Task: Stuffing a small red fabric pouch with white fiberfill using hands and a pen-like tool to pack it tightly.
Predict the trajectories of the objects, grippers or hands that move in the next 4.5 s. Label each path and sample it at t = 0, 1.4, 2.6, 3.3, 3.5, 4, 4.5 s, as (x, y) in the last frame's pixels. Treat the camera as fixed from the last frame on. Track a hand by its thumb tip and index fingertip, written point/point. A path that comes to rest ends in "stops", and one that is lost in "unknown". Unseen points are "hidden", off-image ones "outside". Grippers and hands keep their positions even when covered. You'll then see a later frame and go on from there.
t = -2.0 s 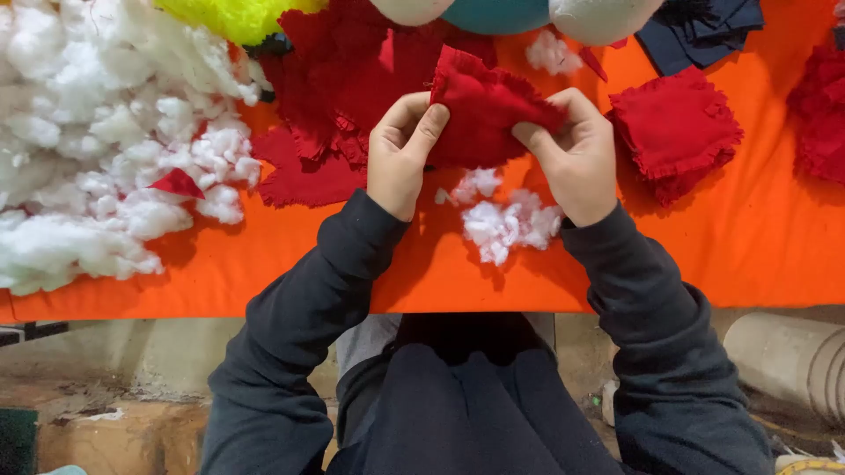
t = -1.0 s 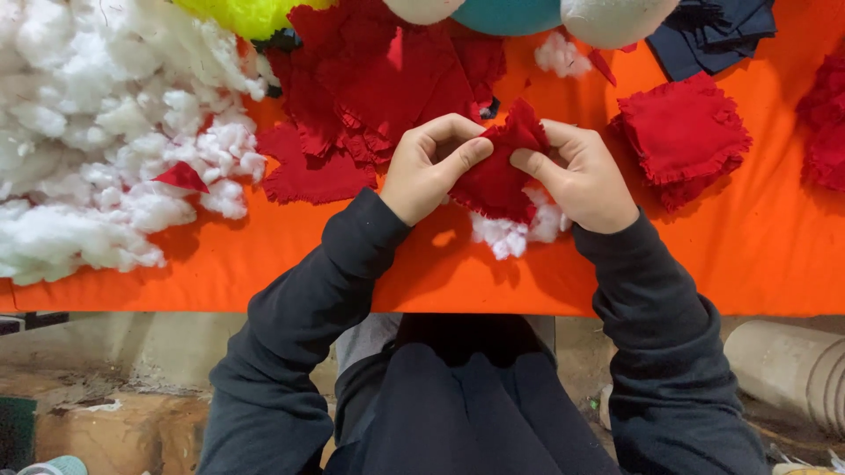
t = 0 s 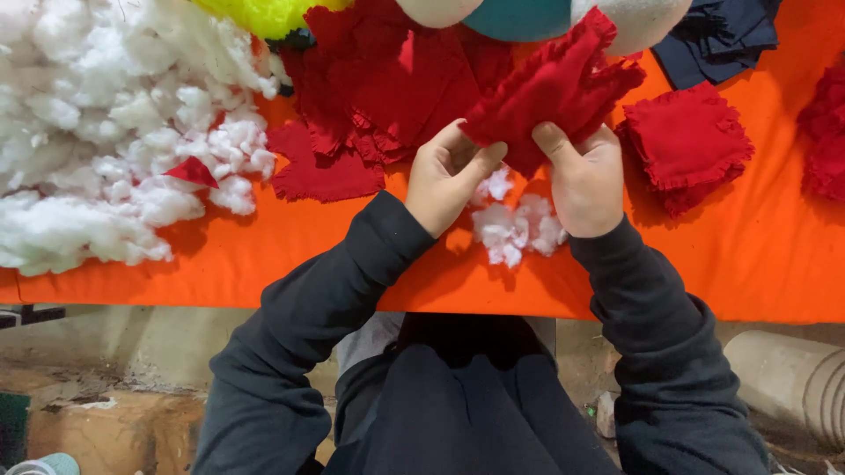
small red fabric pouch: (548, 92) (547, 123) (539, 114) (549, 111) (522, 90) (533, 91) (547, 115)
left hand: (512, 140)/(506, 127) (496, 139)/(493, 140) (500, 136)/(498, 127) (498, 139)/(495, 138) (480, 119)/(480, 119) (489, 128)/(486, 127) (502, 147)/(500, 138)
right hand: (535, 121)/(540, 101) (567, 112)/(554, 102) (527, 155)/(534, 122) (534, 124)/(549, 102) (518, 141)/(520, 112) (540, 128)/(537, 100) (554, 137)/(558, 127)

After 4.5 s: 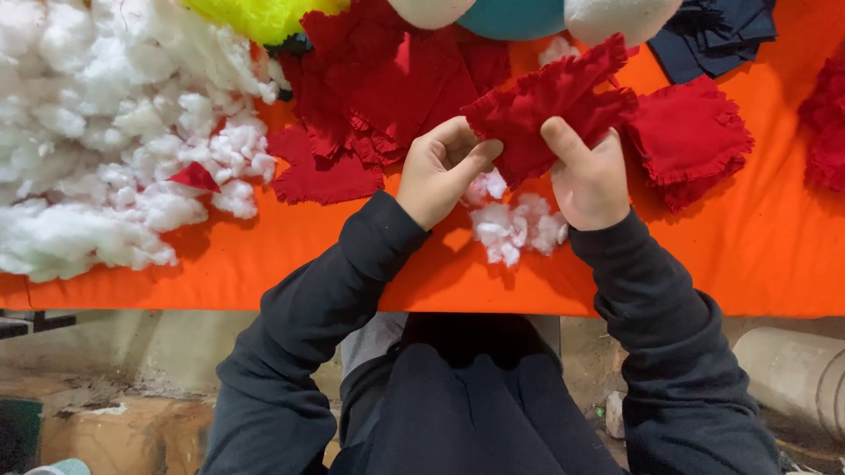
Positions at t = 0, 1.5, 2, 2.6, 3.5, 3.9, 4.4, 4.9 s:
small red fabric pouch: (544, 113) (511, 98) (519, 104) (512, 111) (529, 116) (530, 97) (514, 101) (525, 134)
left hand: (500, 145)/(498, 137) (482, 134)/(456, 138) (492, 127)/(483, 123) (484, 130)/(488, 125) (497, 139)/(497, 123) (477, 123)/(491, 121) (506, 141)/(495, 119) (498, 154)/(490, 131)
right hand: (552, 135)/(556, 125) (508, 131)/(510, 125) (517, 129)/(517, 118) (506, 139)/(510, 129) (552, 104)/(543, 116) (544, 115)/(540, 96) (521, 134)/(531, 130) (528, 118)/(536, 125)

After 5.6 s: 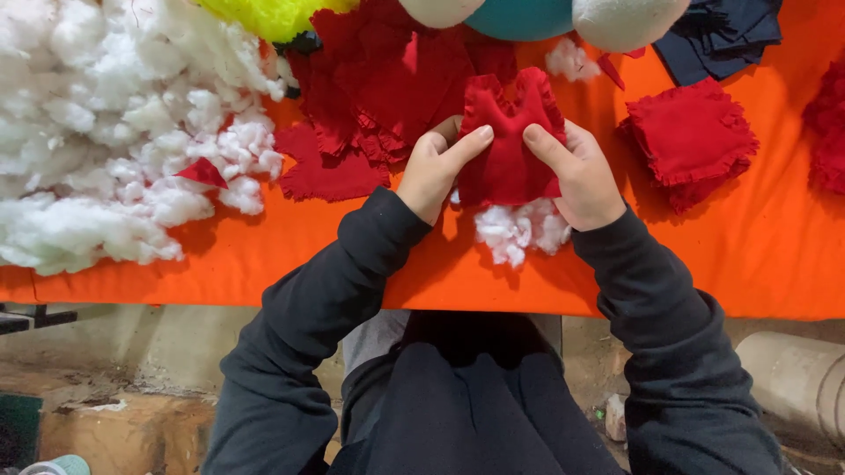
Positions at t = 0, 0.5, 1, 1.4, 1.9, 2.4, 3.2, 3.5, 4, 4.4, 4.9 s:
small red fabric pouch: (510, 145) (491, 167) (491, 173) (490, 170) (495, 163) (506, 157) (510, 159) (512, 164) (502, 131) (502, 136) (496, 146)
left hand: (503, 125)/(498, 131) (492, 122)/(488, 133) (485, 118)/(492, 136) (481, 122)/(467, 137) (486, 117)/(489, 133) (510, 131)/(500, 133) (504, 131)/(501, 136) (506, 132)/(502, 137) (504, 122)/(492, 121) (506, 134)/(497, 130) (505, 131)/(498, 134)
right hand: (524, 125)/(514, 127) (503, 137)/(492, 139) (501, 142)/(487, 143) (496, 153)/(488, 152) (507, 142)/(494, 138) (520, 132)/(523, 140) (520, 132)/(513, 121) (527, 127)/(510, 114) (510, 134)/(509, 118) (506, 145)/(504, 124) (505, 142)/(499, 127)

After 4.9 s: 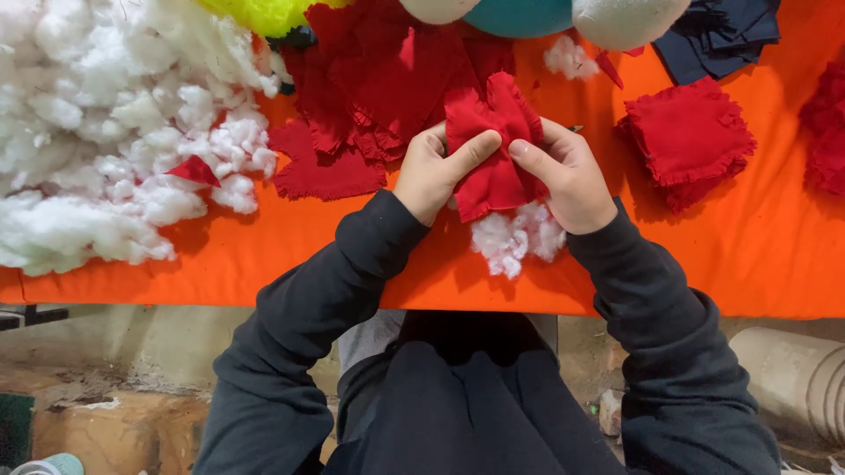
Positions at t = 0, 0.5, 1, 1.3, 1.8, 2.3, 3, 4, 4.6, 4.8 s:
small red fabric pouch: (495, 145) (506, 137) (506, 161) (511, 160) (502, 143) (499, 137) (501, 115) (512, 113) (504, 91) (504, 93)
left hand: (505, 131)/(498, 134) (493, 120)/(489, 122) (503, 143)/(485, 155) (506, 135)/(495, 154) (487, 123)/(476, 143) (481, 118)/(473, 128) (509, 134)/(501, 122) (509, 134)/(505, 144) (513, 133)/(493, 131) (520, 147)/(498, 133)
right hand: (505, 142)/(499, 126) (525, 128)/(517, 118) (517, 130)/(517, 137) (538, 114)/(532, 146) (530, 117)/(510, 111) (524, 130)/(508, 120) (523, 128)/(515, 108) (529, 127)/(517, 114) (511, 143)/(516, 124) (515, 148)/(520, 129)

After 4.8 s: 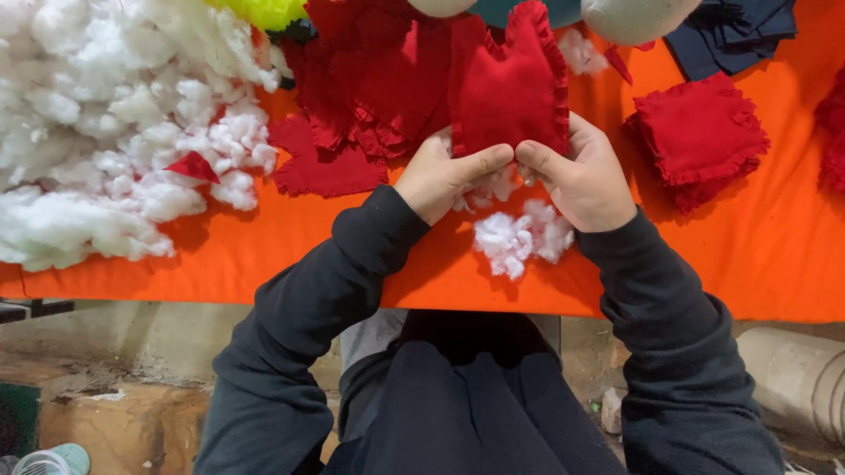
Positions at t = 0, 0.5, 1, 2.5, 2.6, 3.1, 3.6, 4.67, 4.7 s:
small red fabric pouch: (510, 90) (520, 107) (497, 120) (498, 94) (498, 92) (502, 94) (493, 85) (497, 98) (499, 99)
left hand: (524, 146)/(503, 130) (531, 174)/(512, 160) (504, 144)/(498, 146) (509, 120)/(497, 100) (512, 118)/(498, 97) (503, 139)/(503, 112) (513, 134)/(496, 105) (511, 142)/(496, 121) (510, 143)/(495, 121)
right hand: (519, 146)/(525, 127) (531, 126)/(531, 116) (510, 141)/(501, 125) (527, 142)/(545, 76) (523, 143)/(549, 70) (512, 147)/(550, 79) (519, 131)/(528, 88) (500, 152)/(512, 120) (498, 157)/(511, 124)

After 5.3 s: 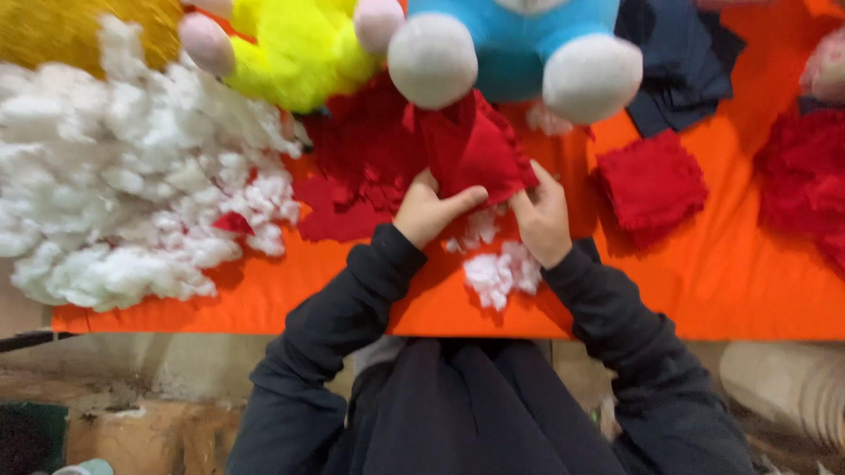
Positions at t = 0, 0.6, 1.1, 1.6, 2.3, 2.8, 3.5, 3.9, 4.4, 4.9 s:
small red fabric pouch: (473, 153) (475, 152) (473, 153) (488, 161) (500, 194) (490, 193) (496, 191) (499, 166) (488, 165) (497, 163)
left hand: (497, 181)/(472, 159) (496, 184)/(475, 161) (493, 186)/(477, 161) (486, 184)/(478, 167) (489, 191)/(492, 199) (490, 190)/(476, 197) (483, 187)/(474, 179) (483, 190)/(478, 181) (491, 188)/(484, 181) (493, 193)/(481, 172)
right hand: (506, 172)/(499, 177) (503, 183)/(492, 164) (498, 182)/(500, 182) (504, 177)/(506, 174) (505, 176)/(502, 189) (495, 184)/(492, 189) (500, 188)/(501, 188) (496, 177)/(506, 171) (486, 192)/(487, 181) (484, 194)/(482, 185)

